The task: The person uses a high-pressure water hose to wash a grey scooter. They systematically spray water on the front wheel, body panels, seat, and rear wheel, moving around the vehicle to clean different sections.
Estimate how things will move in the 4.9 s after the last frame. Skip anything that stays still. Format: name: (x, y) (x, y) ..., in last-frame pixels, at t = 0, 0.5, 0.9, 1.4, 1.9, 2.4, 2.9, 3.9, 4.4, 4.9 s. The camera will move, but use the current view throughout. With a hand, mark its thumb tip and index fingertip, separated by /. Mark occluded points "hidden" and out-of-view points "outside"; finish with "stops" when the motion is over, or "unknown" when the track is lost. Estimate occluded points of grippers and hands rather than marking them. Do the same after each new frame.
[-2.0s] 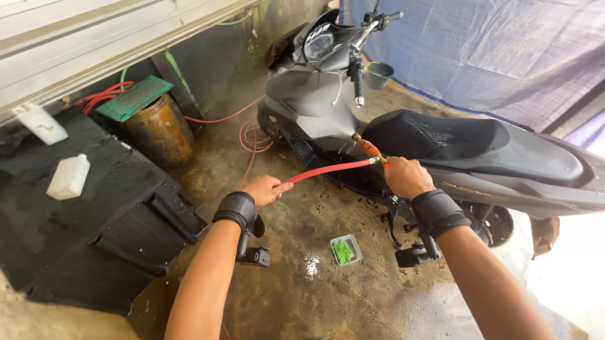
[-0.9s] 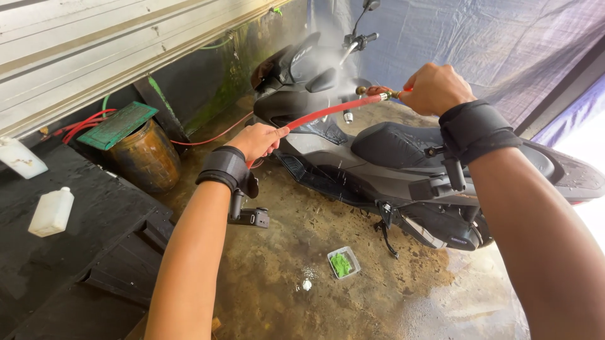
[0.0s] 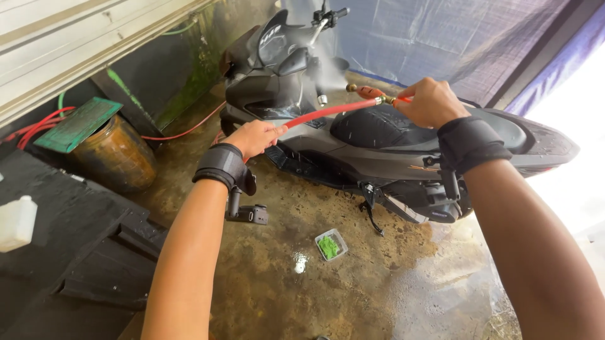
orange and brass spray gun: (372, 93) (354, 163) (344, 200) (324, 235) (334, 240) (345, 238) (386, 242) (416, 237) (419, 237) (441, 245)
red water hose: (293, 123) (292, 193) (293, 229) (304, 258) (311, 261) (321, 260) (371, 267) (400, 262) (407, 263) (424, 268)
left hand: (287, 129)/(268, 146) (287, 198)/(272, 214) (286, 235)/(278, 249) (299, 258)/(295, 269) (307, 259)/(300, 270) (320, 258)/(313, 270) (367, 265)/(360, 277) (395, 260)/(390, 274) (402, 261)/(397, 275) (419, 267)/(413, 279)
right hand: (398, 104)/(401, 98) (375, 177)/(373, 166) (359, 216)/(359, 206) (334, 252)/(334, 248) (343, 261)/(343, 254) (357, 264)/(357, 250) (405, 268)/(402, 257) (437, 262)/(433, 249) (440, 261)/(437, 247) (459, 276)/(457, 258)

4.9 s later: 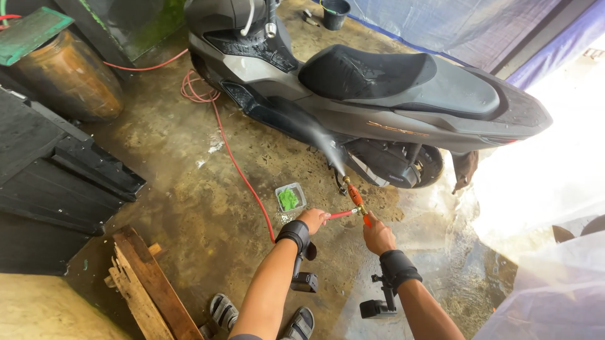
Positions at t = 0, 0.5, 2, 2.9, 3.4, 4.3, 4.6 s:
orange and brass spray gun: (355, 196) (363, 210) (212, 162) (250, 190) (204, 172) (181, 114) (192, 106)
red water hose: (335, 216) (337, 224) (191, 186) (230, 208) (188, 190) (159, 129) (170, 117)
left hand: (329, 214)/(322, 225) (333, 221)/(324, 230) (186, 184)/(183, 196) (225, 206)/(219, 216) (182, 189)/(178, 198) (153, 127)/(150, 136) (163, 116)/(160, 125)
right hand: (365, 226)/(369, 210) (369, 237)/(374, 226) (217, 191)/(224, 179) (251, 218)/(261, 208) (206, 200)/(215, 194) (187, 136)/(195, 128) (196, 127)/(203, 121)

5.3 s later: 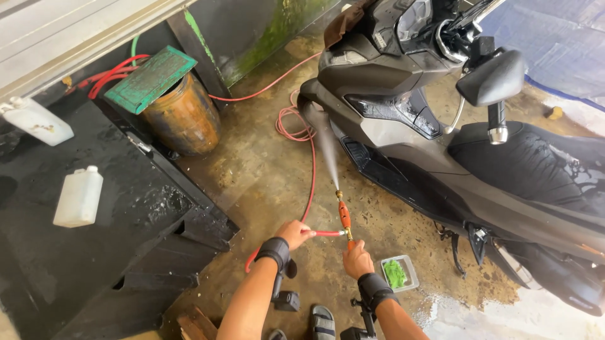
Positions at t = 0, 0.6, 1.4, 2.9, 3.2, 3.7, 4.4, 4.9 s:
orange and brass spray gun: (345, 215) (333, 217) (345, 215) (348, 224) (348, 225) (347, 223) (340, 223) (342, 223)
red water hose: (320, 233) (308, 242) (313, 231) (311, 232) (311, 232) stops
left hand: (314, 233)/(307, 236) (305, 242)/(299, 245) (309, 232)/(308, 231) (306, 234)/(308, 230) stops
right hand: (345, 249)/(356, 245) (332, 251)/(339, 243) (344, 235)/(349, 230) (346, 241)/(352, 231) stops

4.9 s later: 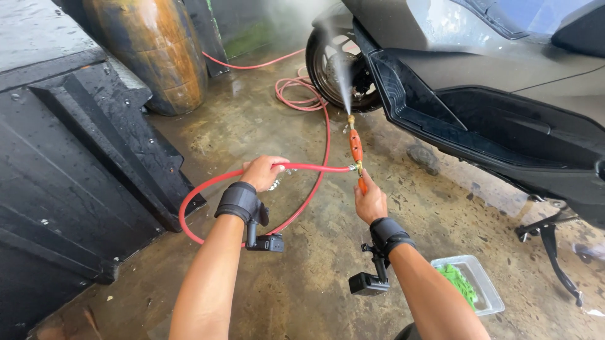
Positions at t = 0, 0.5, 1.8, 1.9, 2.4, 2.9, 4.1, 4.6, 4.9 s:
orange and brass spray gun: (356, 147) (359, 146) (367, 157) (367, 159) (372, 170) (384, 178) (441, 202) (410, 179) (391, 174)
red water hose: (293, 166) (294, 163) (300, 165) (301, 164) (306, 170) (318, 173) (369, 193) (344, 177) (328, 173)
left hand: (283, 168)/(288, 164) (282, 165)/(288, 161) (288, 165)/(294, 160) (288, 165)/(294, 161) (295, 170)/(301, 167) (305, 172)/(311, 170) (356, 189)/(363, 188) (333, 177)/(339, 175) (317, 173)/(323, 171)
right hand: (357, 187)/(365, 168) (357, 186)/(367, 168) (359, 194)/(372, 178) (358, 195)/(372, 179) (365, 203)/(373, 188) (375, 209)/(383, 199) (437, 232)/(442, 223) (409, 211)/(418, 197) (390, 204)/(399, 190)

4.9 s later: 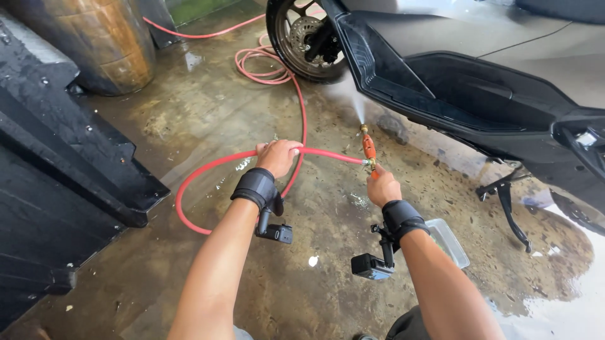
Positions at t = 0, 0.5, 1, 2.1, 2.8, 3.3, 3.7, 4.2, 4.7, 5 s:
orange and brass spray gun: (370, 148) (355, 148) (339, 143) (327, 120) (335, 115) (336, 123) (339, 125) (340, 130) (348, 128) (347, 124)
red water hose: (307, 150) (296, 149) (285, 146) (271, 139) (275, 137) (276, 137) (281, 138) (281, 138) (285, 136) (286, 135)
left hand: (295, 151)/(301, 148) (284, 149)/(290, 146) (274, 146)/(280, 144) (259, 141)/(264, 136) (264, 139)/(268, 134) (265, 140)/(270, 135) (268, 140)/(274, 136) (270, 140)/(275, 135) (273, 138)/(279, 134) (274, 136)/(280, 132)
right hand: (369, 178)/(377, 164) (357, 176)/(361, 164) (345, 171)/(349, 158) (334, 155)/(339, 138) (340, 154)/(346, 135) (340, 158)/(347, 142) (343, 160)/(350, 143) (344, 161)/(350, 147) (347, 159)/(356, 146) (349, 158)/(357, 143)

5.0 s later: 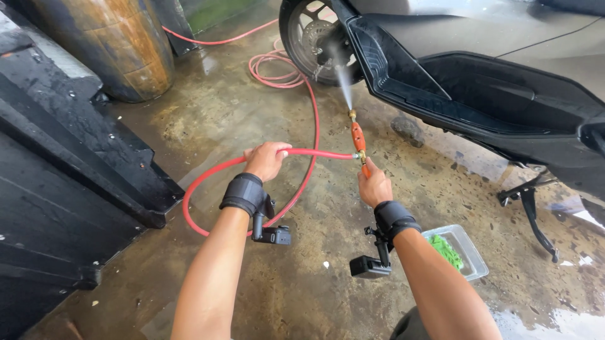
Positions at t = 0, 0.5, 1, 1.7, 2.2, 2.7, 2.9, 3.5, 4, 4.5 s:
orange and brass spray gun: (358, 138) (373, 122) (453, 93) outside hidden hidden hidden hidden hidden hidden
red water hose: (296, 151) (299, 136) (332, 99) outside hidden hidden hidden hidden hidden hidden
left hand: (284, 153)/(290, 148) (286, 135)/(290, 135) (317, 85)/(311, 107) outside unknown
right hand: (360, 173)/(369, 157) (376, 165)/(385, 147) (482, 132)/(467, 137) unknown

